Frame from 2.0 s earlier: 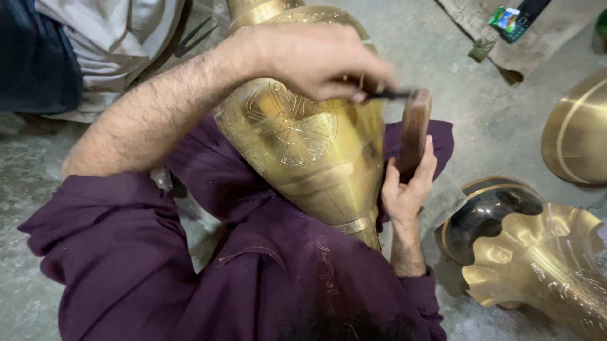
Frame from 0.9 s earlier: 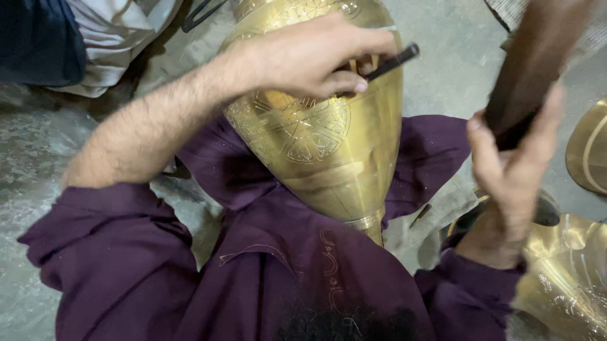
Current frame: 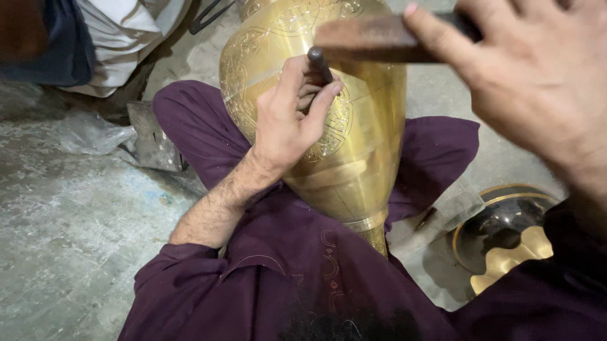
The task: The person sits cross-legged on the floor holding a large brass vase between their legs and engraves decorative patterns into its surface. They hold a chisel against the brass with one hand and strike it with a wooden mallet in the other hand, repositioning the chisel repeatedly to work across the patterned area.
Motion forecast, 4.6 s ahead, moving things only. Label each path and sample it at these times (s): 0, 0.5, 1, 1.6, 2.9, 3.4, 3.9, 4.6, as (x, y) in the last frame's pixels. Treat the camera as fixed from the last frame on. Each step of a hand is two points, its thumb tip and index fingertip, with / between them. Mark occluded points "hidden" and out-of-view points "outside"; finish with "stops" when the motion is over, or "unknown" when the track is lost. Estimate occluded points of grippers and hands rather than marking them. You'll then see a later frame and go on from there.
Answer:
dark metal chisel: (323, 69) (332, 58) (383, 68) (395, 97) (198, 114) (212, 80) (307, 70) (365, 108)
wooden mallet stick: (403, 40) (419, 21) (477, 74) (412, 136) (447, 124) (453, 133) (478, 167) (442, 143)
large engraved brass vase: (324, 118) (324, 118) (324, 118) (324, 118) (318, 115) (316, 124) (308, 141) (308, 141)
left hand: (335, 87)/(320, 61) (339, 82)/(328, 58) (368, 92)/(392, 59) (373, 109)/(411, 97) (218, 97)/(204, 80) (236, 86)/(222, 64) (308, 98)/(311, 62) (348, 126)/(370, 99)
right hand: (495, 40)/(428, 7) (498, 37)/(462, 4) (466, 123)/(501, 81) (410, 167)/(441, 132) (428, 124)/(434, 113) (431, 136)/(440, 119) (448, 185)/(459, 177) (440, 194)/(476, 164)

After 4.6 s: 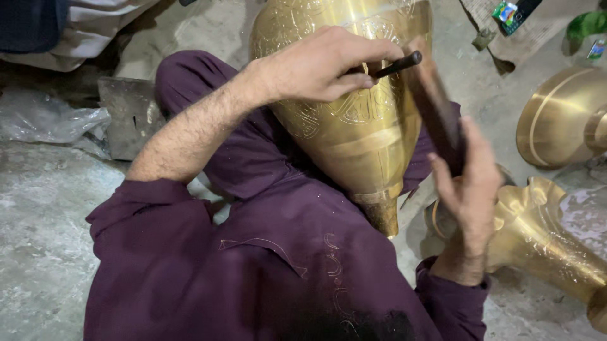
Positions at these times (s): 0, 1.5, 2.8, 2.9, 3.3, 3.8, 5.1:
dark metal chisel: (392, 68) (387, 96) (377, 90) (379, 88) (376, 90) (365, 62) (344, 53)
wooden mallet stick: (437, 109) (463, 115) (450, 123) (488, 122) (453, 114) (467, 70) (455, 41)
left hand: (371, 88)/(400, 58) (362, 103)/(390, 93) (355, 100)/(390, 89) (357, 96)/(387, 85) (351, 97)/(388, 86) (346, 79)/(370, 50) (335, 78)/(345, 41)
right hand: (434, 154)/(469, 121) (412, 162)/(465, 140) (408, 165)/(467, 148) (417, 163)/(482, 152) (413, 151)/(476, 136) (431, 132)/(470, 85) (451, 91)/(475, 22)

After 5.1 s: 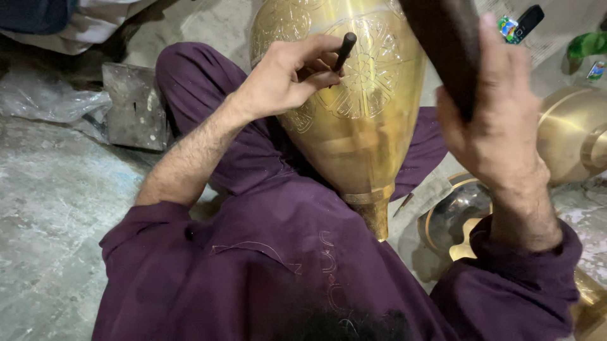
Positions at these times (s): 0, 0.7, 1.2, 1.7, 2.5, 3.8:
dark metal chisel: (342, 55) (337, 57) (350, 71) (357, 92) (356, 65) (346, 59)
wooden mallet stick: (448, 47) (379, 39) (381, 54) (451, 120) (440, 115) (473, 33)
left hand: (332, 78)/(344, 43) (330, 81)/(340, 51) (338, 86)/(352, 64) (339, 103)/(366, 87) (340, 83)/(365, 53) (336, 82)/(346, 48)
right hand: (443, 97)/(465, 28) (433, 83)/(428, 27) (427, 104)/(445, 58) (419, 152)/(471, 127) (406, 156)/(433, 133) (494, 81)/(510, 23)

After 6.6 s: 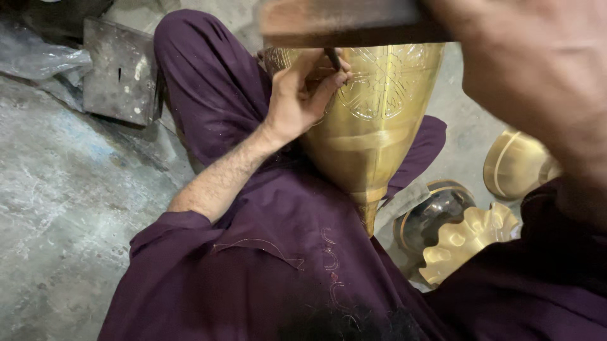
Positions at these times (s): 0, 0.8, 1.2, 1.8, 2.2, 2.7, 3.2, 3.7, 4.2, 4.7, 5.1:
dark metal chisel: (335, 62) (368, 82) (376, 112) (386, 113) (377, 113) (397, 68) (396, 69) (390, 71) (382, 62) (378, 63) (380, 67)
wooden mallet stick: (360, 21) (436, 92) (420, 148) (430, 147) (424, 151) (421, 125) (508, 137) (507, 99) (500, 63) (499, 60) (488, 65)
left hand: (341, 75)/(342, 53) (357, 93)/(387, 73) (352, 110)/(388, 113) (356, 113)/(391, 112) (353, 108)/(390, 107) (377, 84)/(405, 54) (369, 87)/(402, 55) (365, 90)/(390, 58) (360, 82)/(379, 50) (362, 85)/(373, 53) (363, 89)/(379, 57)
right hand: (468, 17)/outside (463, 118)/(494, 90) (429, 165)/(457, 161) (420, 174)/(457, 158) (427, 173)/(461, 160) (409, 163)/(434, 141) (467, 143)/(527, 111) (473, 120)/(504, 84) (485, 95)/(512, 59) (488, 96)/(511, 46) (479, 97)/(502, 50)

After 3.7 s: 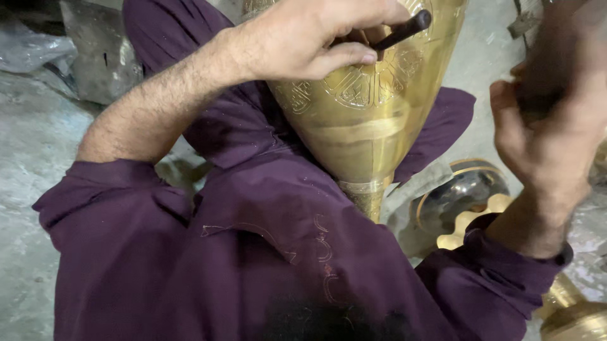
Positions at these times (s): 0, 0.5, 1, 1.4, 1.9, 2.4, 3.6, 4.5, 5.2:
dark metal chisel: (398, 34) (390, 22) (384, 24) (387, 30) (397, 54) (403, 89) (394, 91) (391, 54) (369, 44)
wooden mallet stick: (555, 62) (550, 12) (548, 9) (531, 17) (524, 59) (479, 138) (535, 159) (495, 69) (477, 18)
left hand: (369, 59)/(398, 17) (364, 50)/(385, 7) (365, 54)/(377, 13) (367, 57)/(385, 17) (371, 75)/(412, 41) (370, 96)/(411, 87) (362, 93)/(403, 92) (370, 67)/(404, 39) (362, 62)/(374, 18)
right hand: (507, 90)/(551, 43) (526, 57)/(567, 7) (529, 58)/outside (517, 60)/outside (494, 85)/(561, 40) (456, 126)/(506, 111) (448, 141)/(495, 130) (530, 92)/(593, 43) (600, 62)/outside

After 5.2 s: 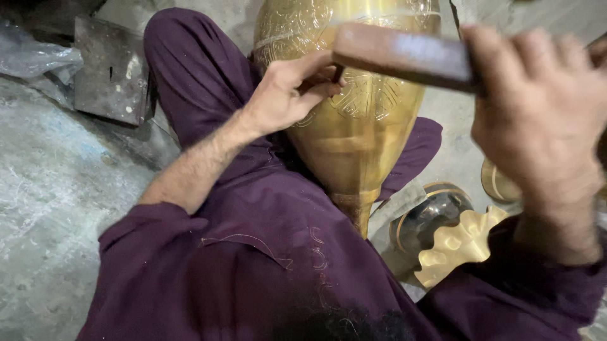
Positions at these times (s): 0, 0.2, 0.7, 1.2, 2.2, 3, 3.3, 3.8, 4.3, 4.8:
dark metal chisel: (338, 74) (327, 73) (326, 74) (333, 73) (383, 102) (383, 142) (413, 104) (390, 70) (389, 70) (392, 80)
wooden mallet stick: (413, 59) (397, 46) (415, 34) (411, 28) (489, 145) (420, 183) (436, 164) (432, 111) (539, 89) (456, 105)
left hand: (332, 88)/(341, 55) (329, 87)/(329, 55) (336, 91)/(328, 64) (339, 93)/(340, 63) (362, 112)/(402, 96) (363, 130)/(388, 148) (378, 105)/(416, 109) (371, 89)/(399, 53) (369, 90)/(401, 58) (367, 90)/(408, 74)
right hand: (493, 92)/(503, 40) (491, 72)/(487, 24) (497, 48)/(479, 16) (487, 47)/(463, 24) (454, 146)/(492, 126) (412, 184)/(438, 181) (414, 175)/(451, 164) (437, 151)/(460, 114) (480, 120)/(533, 83) (470, 132)/(510, 103)

